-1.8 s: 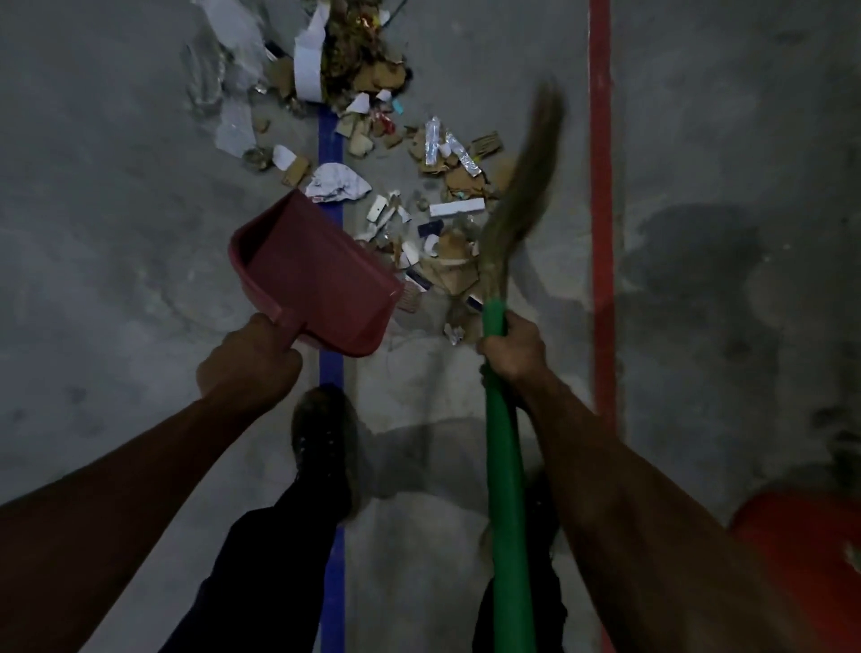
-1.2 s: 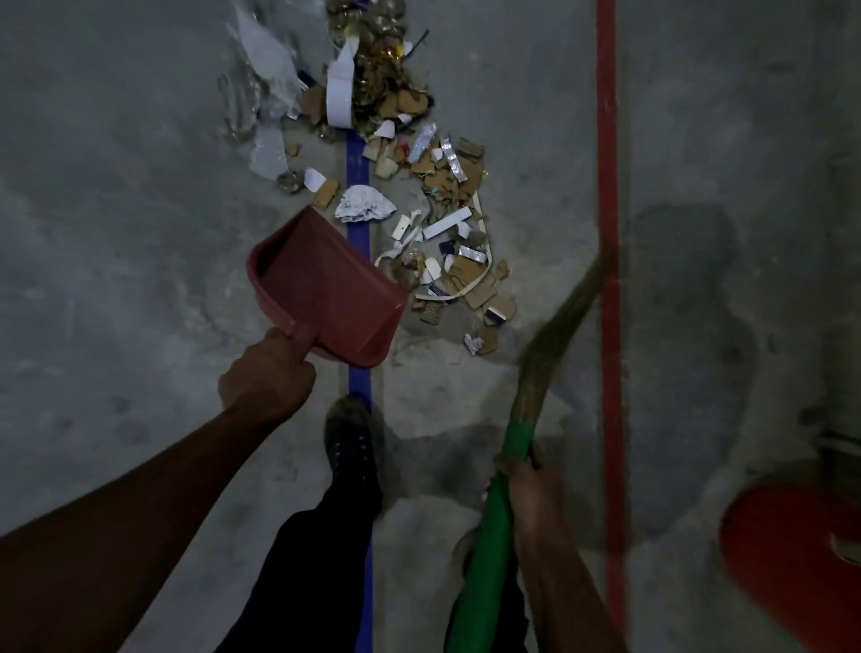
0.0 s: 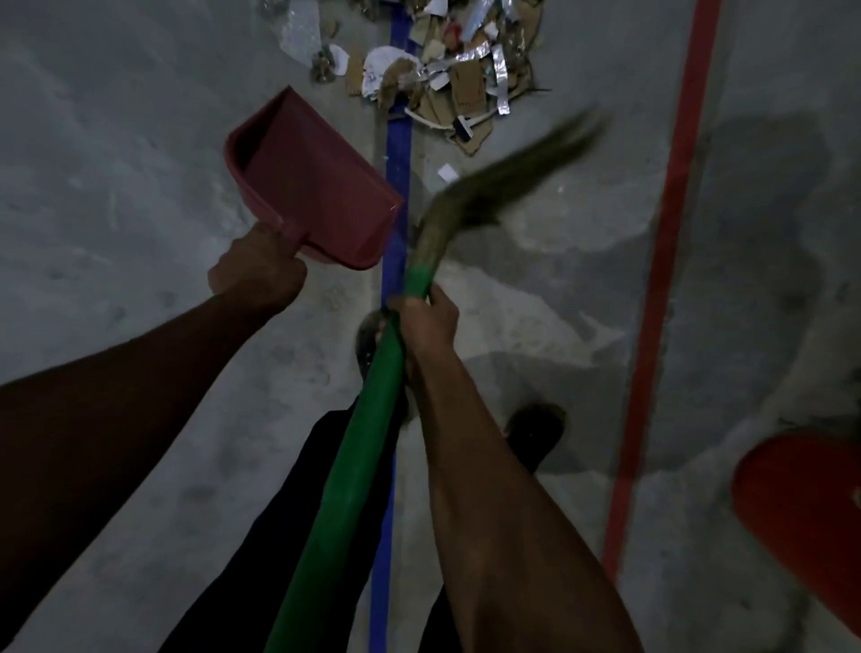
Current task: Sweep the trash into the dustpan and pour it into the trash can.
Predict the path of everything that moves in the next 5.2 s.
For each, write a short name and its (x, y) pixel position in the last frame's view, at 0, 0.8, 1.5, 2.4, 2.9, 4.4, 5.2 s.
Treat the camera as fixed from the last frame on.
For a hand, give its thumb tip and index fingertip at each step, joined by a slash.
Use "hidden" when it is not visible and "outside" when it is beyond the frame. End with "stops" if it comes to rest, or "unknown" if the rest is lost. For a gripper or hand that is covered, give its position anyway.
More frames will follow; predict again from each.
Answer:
red plastic dustpan: (312, 182) (279, 157) outside outside (298, 10) (150, 113) (197, 130)
grass broom with green handle: (416, 289) (478, 182) outside outside outside (375, 122) (447, 158)
pile of paper, plastic and cardboard trash: (437, 61) outside outside outside outside outside outside
left hand: (295, 258)/(271, 246) (289, 240)/(283, 253) (312, 79)/(313, 102) (372, 68)/(351, 78) (351, 94)/(328, 106) (168, 209)/(142, 204) (207, 216)/(188, 214)
right hand: (384, 304)/(399, 283) (459, 212)/(462, 190) outside outside outside (373, 145)/(377, 153) (449, 185)/(462, 177)

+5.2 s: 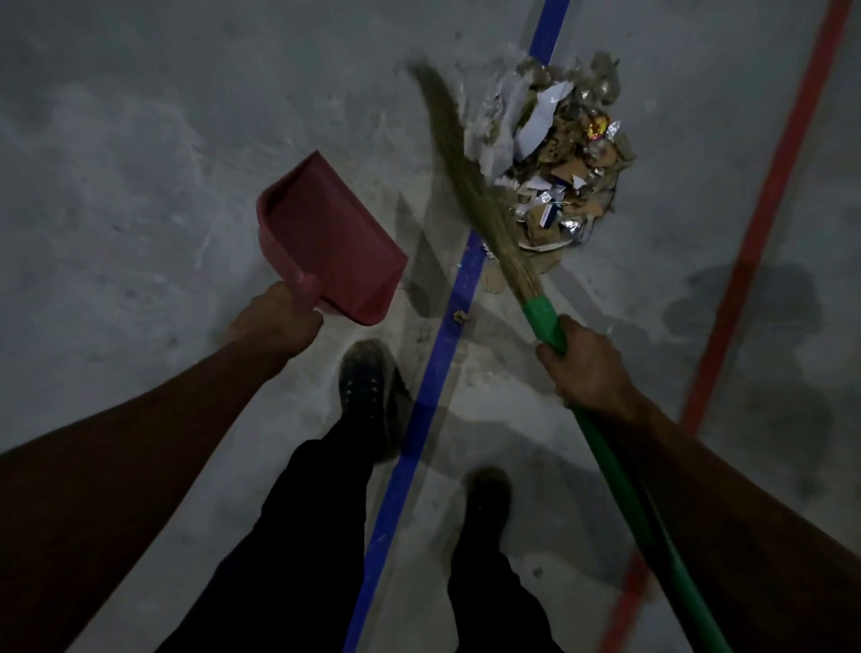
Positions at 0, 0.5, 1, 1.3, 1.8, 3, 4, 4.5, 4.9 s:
red plastic dustpan: (331, 240) (355, 330) (392, 391) (381, 384) (369, 383) (314, 171) (372, 190) (422, 234) (446, 224)
grass broom with green handle: (541, 316) (579, 464) (622, 371) (549, 422) (575, 390) (405, 216) (535, 254) (609, 213) (645, 183)
pile of paper, plastic and cardboard trash: (552, 159) (583, 204) (586, 228) (584, 234) (575, 237) (506, 111) (531, 101) (547, 144) (550, 145)
left hand: (317, 314)/(296, 303) (359, 395)/(340, 379) (405, 445)/(394, 448) (383, 446)/(379, 456) (374, 443)/(367, 449) (296, 233)/(280, 226) (352, 232)/(336, 245) (393, 268)/(383, 283) (413, 257)/(396, 254)
right hand: (538, 341)/(549, 335) (598, 496)/(592, 459) (629, 402)/(639, 366) (559, 453)/(560, 433) (580, 413)/(578, 416) (395, 236)/(402, 232) (525, 296)/(534, 269) (586, 252)/(606, 230) (628, 202)/(638, 201)

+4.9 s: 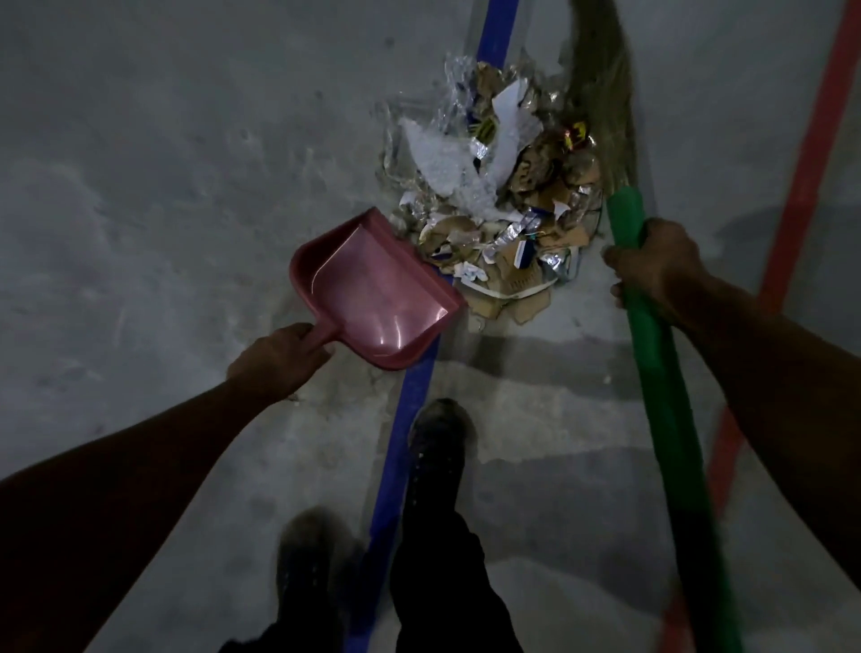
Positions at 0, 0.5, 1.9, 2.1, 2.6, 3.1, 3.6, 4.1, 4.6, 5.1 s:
red plastic dustpan: (377, 289) (406, 260) (421, 270) (396, 322) hidden hidden hidden hidden hidden outside
grass broom with green handle: (627, 222) (577, 284) (560, 383) (603, 529) hidden hidden hidden hidden hidden outside
pile of paper, plastic and cardboard trash: (495, 182) (462, 200) (430, 209) (420, 221) hidden hidden hidden outside outside outside
left hand: (332, 341)/(318, 333) (383, 294)/(361, 296) (394, 331)/(379, 342) (344, 417)/(323, 432) unknown
right hand: (606, 249)/(620, 244) (576, 331)/(585, 311) (550, 441)/(566, 405) (589, 639)/(611, 551) unknown

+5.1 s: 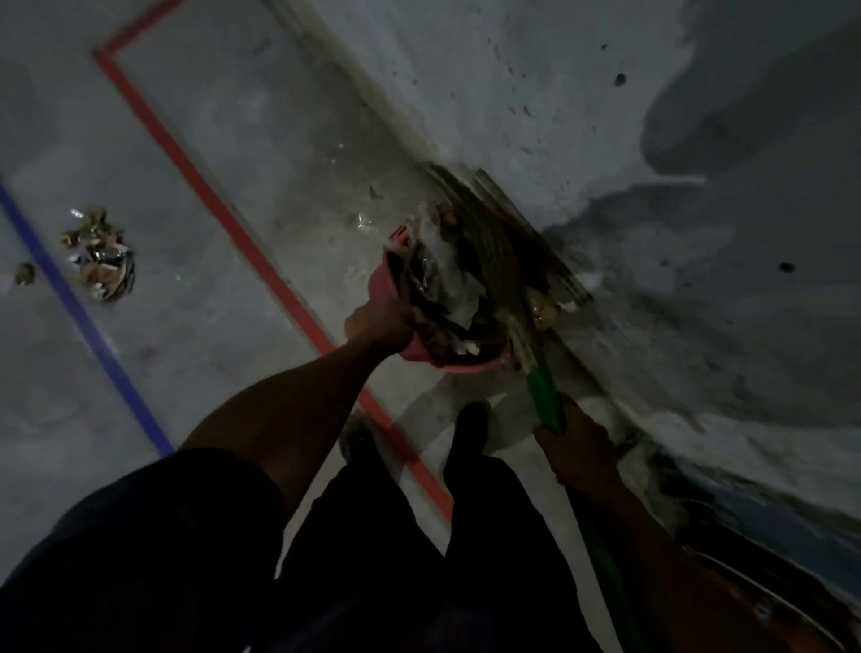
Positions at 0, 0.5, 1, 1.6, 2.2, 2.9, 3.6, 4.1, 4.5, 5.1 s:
red plastic dustpan: (410, 303) (407, 303) (411, 300) (377, 321) (386, 328) (425, 294) (364, 358) (212, 429) outside outside
grass broom with green handle: (541, 384) (528, 400) (509, 388) (507, 398) (514, 446) (519, 385) (494, 419) (384, 486) (201, 438) outside
pile of paper, plastic and cardboard trash: (444, 280) (471, 280) (464, 283) (467, 278) (484, 272) (484, 272) (484, 272) (484, 272) (484, 272) hidden
left hand: (403, 329)/(392, 317) (422, 307)/(411, 316) (418, 320)/(417, 328) (376, 346)/(369, 354) (383, 353)/(375, 361) (421, 301)/(413, 310) (357, 377)/(355, 404) (219, 520)/(217, 514) (55, 567)/(51, 555) outside
right hand: (539, 426)/(548, 394) (529, 429)/(531, 415) (510, 403)/(518, 407) (506, 416)/(510, 420) (514, 474)/(509, 470) (514, 399)/(518, 409) (494, 431)/(499, 452) (391, 499)/(393, 530) (198, 463)/(226, 475) outside/(17, 297)

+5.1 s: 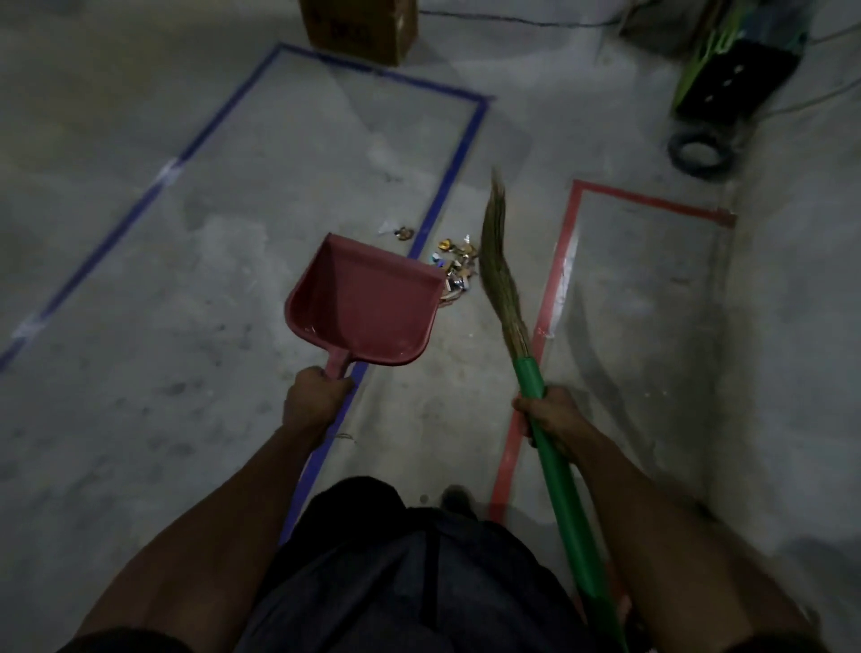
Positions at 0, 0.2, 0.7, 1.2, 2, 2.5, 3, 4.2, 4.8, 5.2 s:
red plastic dustpan: (365, 303) (343, 256) (307, 152) (310, 196) (339, 223) (348, 227) (370, 254) (420, 285) stops
grass broom with green handle: (529, 374) (502, 321) (407, 204) (360, 217) (396, 255) (410, 281) (472, 298) (496, 280) (493, 268) (489, 285)
small heap of cardboard scraps and foil wrappers: (456, 269) (456, 269) (456, 269) (456, 269) (432, 242) (416, 227) (447, 241) (453, 251) (450, 260) (446, 269)
left hand: (353, 381)/(338, 391) (333, 334)/(322, 340) (288, 206)/(281, 208) (295, 229)/(287, 228) (322, 248)/(314, 247) (330, 251)/(322, 248) (357, 277)/(348, 277) (409, 303)/(404, 307) stops
right hand: (516, 407)/(526, 408) (495, 350)/(502, 352) (396, 221)/(404, 226) (348, 225)/(355, 230) (388, 261)/(390, 265) (406, 291)/(421, 281) (473, 306)/(482, 295) (497, 293)/(500, 284) (494, 280)/(497, 266) (493, 301)/(497, 282)

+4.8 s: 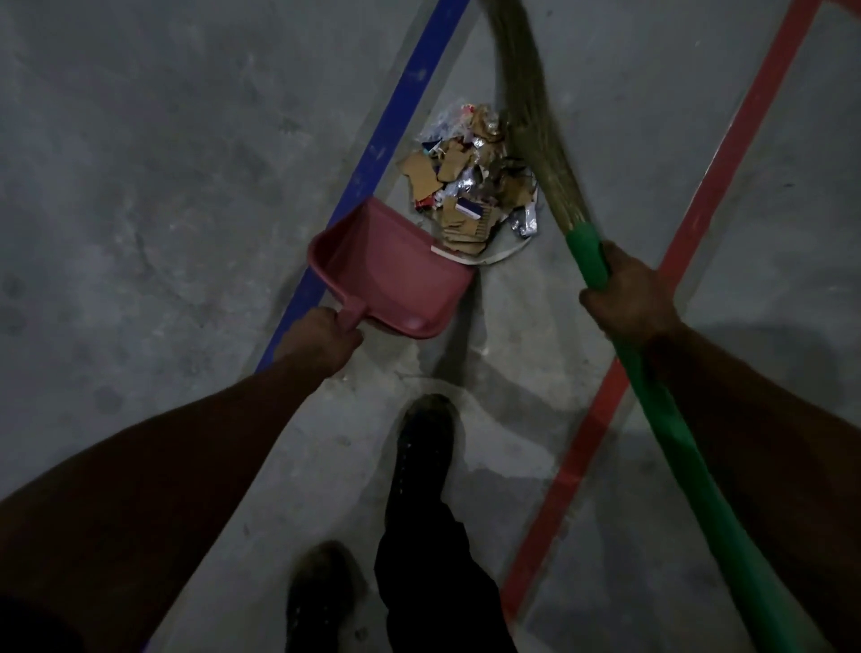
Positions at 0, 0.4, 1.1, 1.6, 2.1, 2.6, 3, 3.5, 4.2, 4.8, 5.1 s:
red plastic dustpan: (390, 269) (387, 267) (378, 279) (383, 273) (382, 290) (401, 285) (395, 285) (323, 288) (330, 268) (346, 258) (355, 243)
grass broom with green handle: (587, 250) (562, 295) (509, 300) (483, 334) (555, 331) (485, 364) (519, 346) (485, 289) (457, 335) (440, 332) (453, 320)
small heap of cardboard scraps and foil wrappers: (470, 184) (454, 204) (441, 211) (403, 239) (397, 252) (412, 248) (407, 248) (336, 251) (344, 234) (349, 223) (358, 213)
left hand: (360, 329)/(343, 335) (351, 312)/(335, 326) (348, 305)/(327, 297) (353, 295)/(338, 285) (330, 306)/(316, 286) (365, 306)/(349, 289) (356, 315)/(339, 301) (288, 329)/(268, 319) (305, 299)/(288, 287) (318, 288)/(303, 277) (330, 277)/(313, 267)
right hand: (584, 292)/(597, 242) (563, 343)/(584, 290) (510, 341)/(526, 287) (490, 378)/(502, 324) (545, 369)/(574, 326) (483, 408)/(500, 357) (514, 391)/(538, 341) (480, 328)/(502, 277) (471, 373)/(472, 321) (455, 371)/(453, 316) (468, 360)/(470, 306)

